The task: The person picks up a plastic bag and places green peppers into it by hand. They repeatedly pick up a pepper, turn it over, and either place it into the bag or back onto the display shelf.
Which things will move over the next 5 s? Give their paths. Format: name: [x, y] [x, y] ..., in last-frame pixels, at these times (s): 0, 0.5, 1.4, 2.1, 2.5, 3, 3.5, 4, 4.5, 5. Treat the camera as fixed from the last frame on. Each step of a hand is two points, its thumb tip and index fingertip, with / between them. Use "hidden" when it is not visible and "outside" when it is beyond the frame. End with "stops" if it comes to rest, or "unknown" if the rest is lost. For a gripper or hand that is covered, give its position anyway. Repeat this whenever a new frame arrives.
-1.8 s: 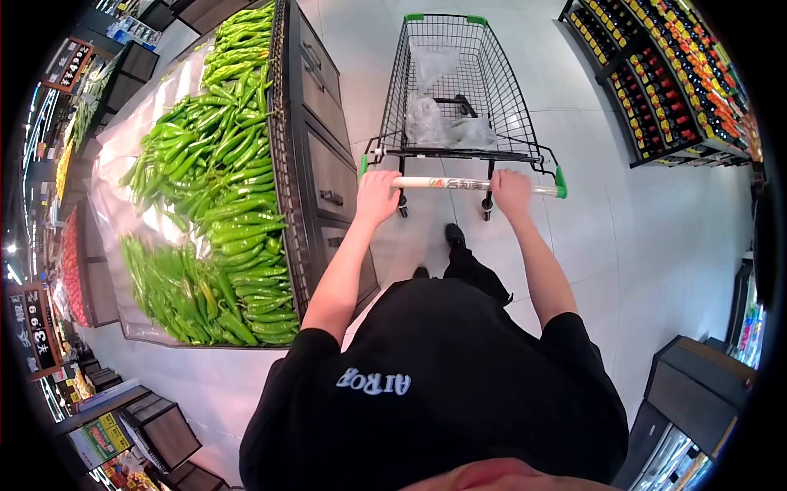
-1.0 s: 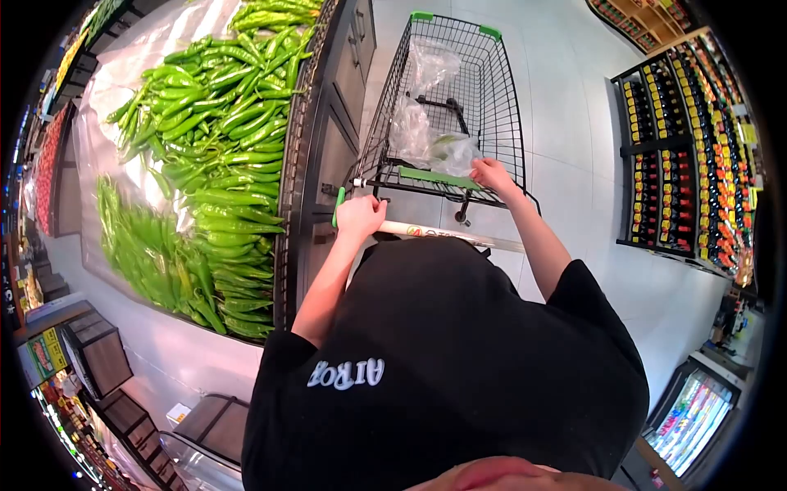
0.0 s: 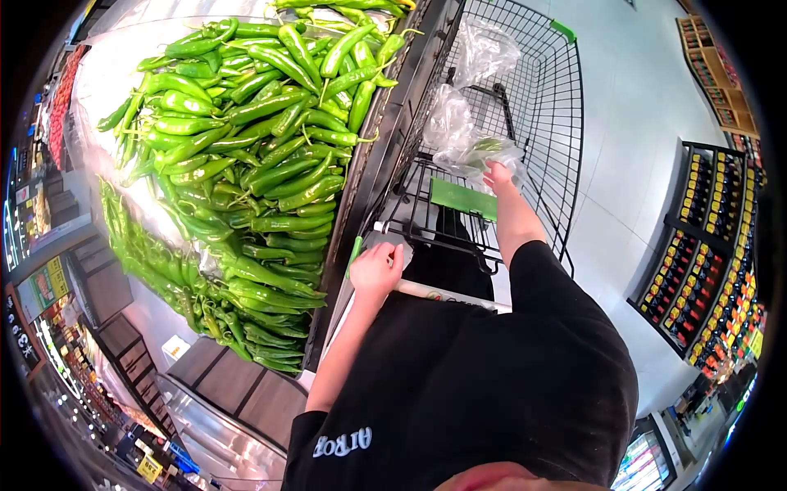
shopping cart with green trim: [489, 153] [497, 164] [485, 130] stops
clear plastic bag: [484, 160] [496, 173] [333, 403] [328, 425] [289, 427] [196, 422] [181, 413] [152, 425] [181, 392] [176, 386]
left hand: [399, 245]/[389, 256] [403, 235]/[396, 244] [313, 360]/[321, 364] [279, 456]/[261, 441] [239, 440]/[222, 420] [178, 394]/[152, 367] [159, 373]/[161, 356] [222, 400]/[192, 395] [213, 348]/[204, 343] [188, 360]/[197, 357]
right hand: [486, 162]/[487, 160] [539, 153]/[537, 154] [375, 450]/[370, 449] outside [334, 379]/[309, 337] [243, 329]/[226, 323] [205, 344]/[189, 334] [109, 352]/[100, 346] [149, 328]/[142, 322] [204, 381]/[193, 383]

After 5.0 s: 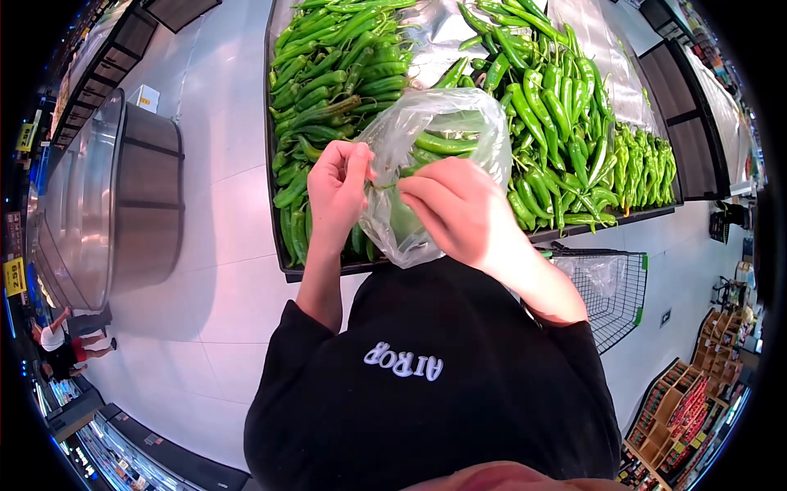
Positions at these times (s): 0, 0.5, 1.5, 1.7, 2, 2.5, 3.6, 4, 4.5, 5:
clear plastic bag: [433, 166] [425, 176] [436, 190] [445, 183] [437, 187] [452, 174] [432, 149] [418, 138] [433, 141] [435, 145]
left hand: [359, 146]/[367, 159] [340, 152]/[355, 172] [353, 169]/[358, 186] [359, 183]/[363, 196] [336, 185]/[331, 181] [402, 192]/[383, 178] [380, 174]/[378, 159] [406, 197]/[374, 128] [416, 170]/[412, 137] [431, 161]/[431, 156]
right hand: [417, 202]/[412, 186] [404, 207]/[401, 182] [473, 184]/[447, 165] [410, 151]/[409, 149] [459, 236]/[468, 207] [506, 176]/[506, 160] [466, 129]/[470, 121] [449, 159]/[432, 99] [454, 141]/[452, 122] [475, 168]/[462, 148]

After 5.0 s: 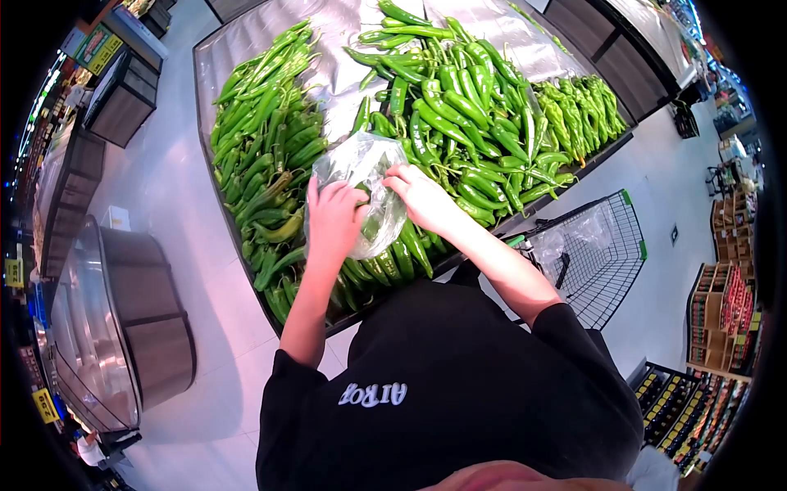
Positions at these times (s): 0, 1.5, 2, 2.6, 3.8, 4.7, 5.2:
green pepper: hidden hidden hidden [441, 238] [423, 242] [426, 246] [434, 252]
left hand: [366, 206]/[363, 201] [397, 246]/[398, 242] [410, 252]/[409, 246] [422, 257]/[415, 223] [393, 254]/[394, 228] [402, 261]/[404, 236] [408, 263]/[410, 237]
right hand: [407, 195]/[387, 183] [472, 182]/[480, 172] [469, 179]/[475, 160] [468, 244]/[470, 211] [463, 253]/[458, 250] [468, 247]/[462, 240] [470, 266]/[467, 243]

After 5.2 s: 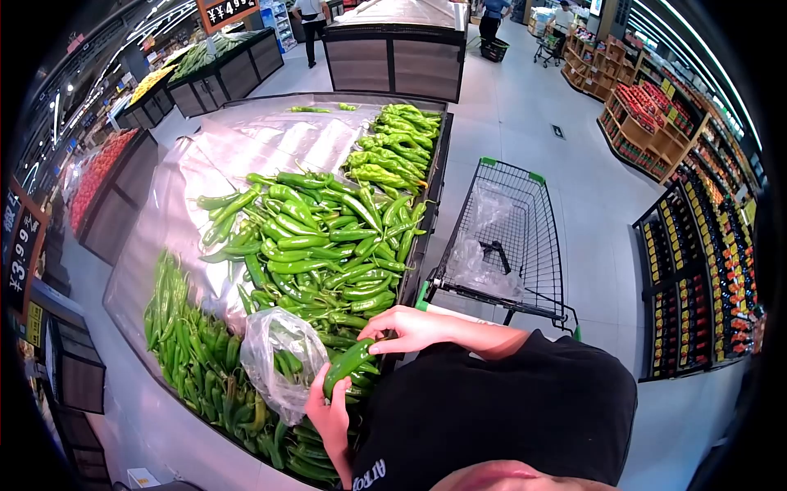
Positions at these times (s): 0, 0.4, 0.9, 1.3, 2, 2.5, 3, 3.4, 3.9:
green pepper: [348, 362] [352, 359] [347, 352] [329, 342] [329, 374] [302, 356] [277, 367] hidden hidden
left hand: [340, 382]/[327, 365] [339, 380]/[330, 362] [330, 383]/[320, 369] [311, 375]/[297, 365] [316, 392]/[306, 390] [290, 393]/[256, 395] [277, 393]/[245, 395] [292, 408]/[268, 411] [320, 395]/[310, 391]
right hand: [374, 353]/[361, 339] [377, 351]/[362, 337] [370, 343]/[358, 329] [350, 336]/[329, 315] [356, 358]/[340, 350] [325, 342]/[318, 342] [319, 387]/[308, 387] [362, 301]/[354, 286] [357, 296]/[355, 279]

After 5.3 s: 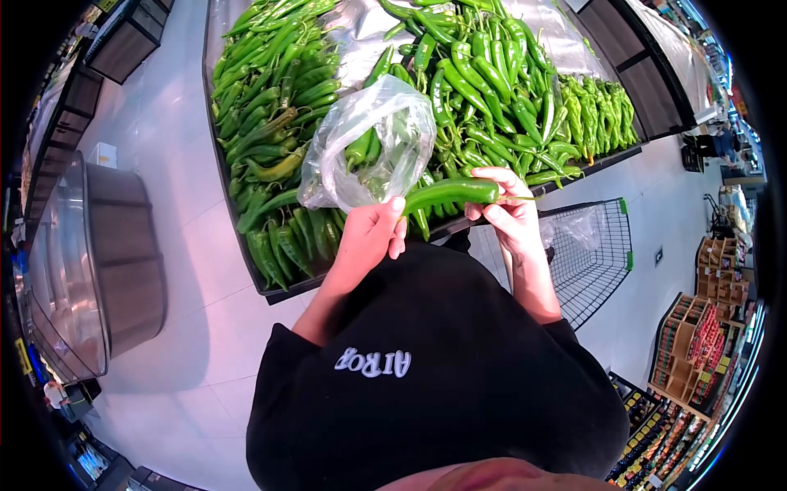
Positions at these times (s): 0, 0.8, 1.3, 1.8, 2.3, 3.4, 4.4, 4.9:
green pepper: [453, 191] [360, 134] [362, 134] [362, 134] [362, 134] [362, 134] [362, 134] hidden
long green pepper: hidden hidden hidden hidden hidden [472, 192] [471, 184] [360, 128]
left hand: [396, 198]/[400, 238] [334, 165]/[320, 137] [335, 157]/[315, 123] [324, 197]/[324, 188] [414, 225]/[420, 220] [421, 222]/[419, 199] [381, 202]/[394, 235] [358, 204]/[346, 189]
right hand: [483, 212]/[476, 173] [375, 184]/[367, 147] [350, 179]/[335, 149] [456, 172]/[456, 167] [446, 169]/[455, 147] [527, 180]/[519, 149] [537, 188]/[531, 159] [386, 165]/[362, 145]

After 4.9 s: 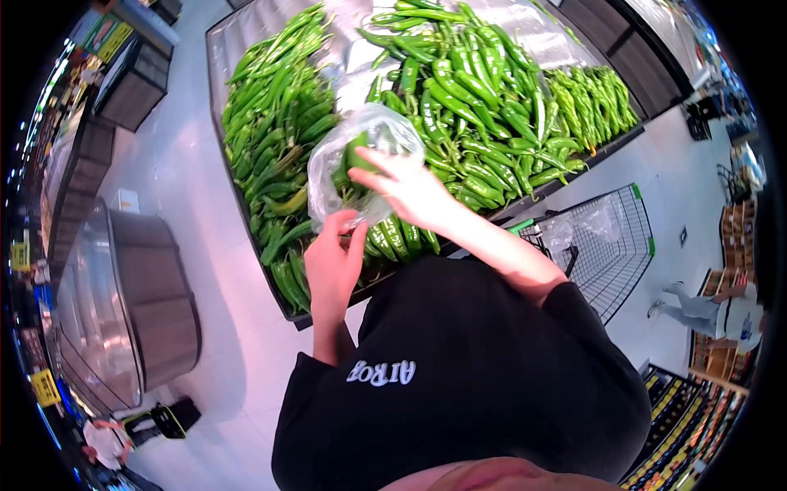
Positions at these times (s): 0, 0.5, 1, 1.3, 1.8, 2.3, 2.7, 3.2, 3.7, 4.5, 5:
shopping cart with green trim: [595, 245] [595, 245] [595, 245] [595, 245] [595, 245] [595, 245] [595, 245] [595, 245] [636, 265] [650, 225] [650, 225]
green pepper: hidden hidden hidden hidden hidden hidden [518, 158] [490, 234] [445, 255] [443, 222] [448, 191]
left hand: [362, 226]/[351, 215] [369, 228]/[366, 222] [401, 243]/[401, 241] [407, 246]/[405, 242] [439, 243]/[419, 243] [426, 251]/[413, 257] [440, 245]/[424, 243] [459, 250]/[459, 234] [415, 272]/[417, 256] [412, 242]/[416, 227] [417, 211]/[413, 197]
right hand: [385, 188]/[359, 173] [423, 195]/[420, 189] [465, 203]/[472, 199] [428, 250]/[447, 243] [486, 170]/[490, 162] [468, 154]/[466, 138] [518, 147]/[519, 124] [535, 221]/[524, 194] [598, 226]/[608, 236] [553, 206]/[564, 196] [475, 186]/[462, 166]

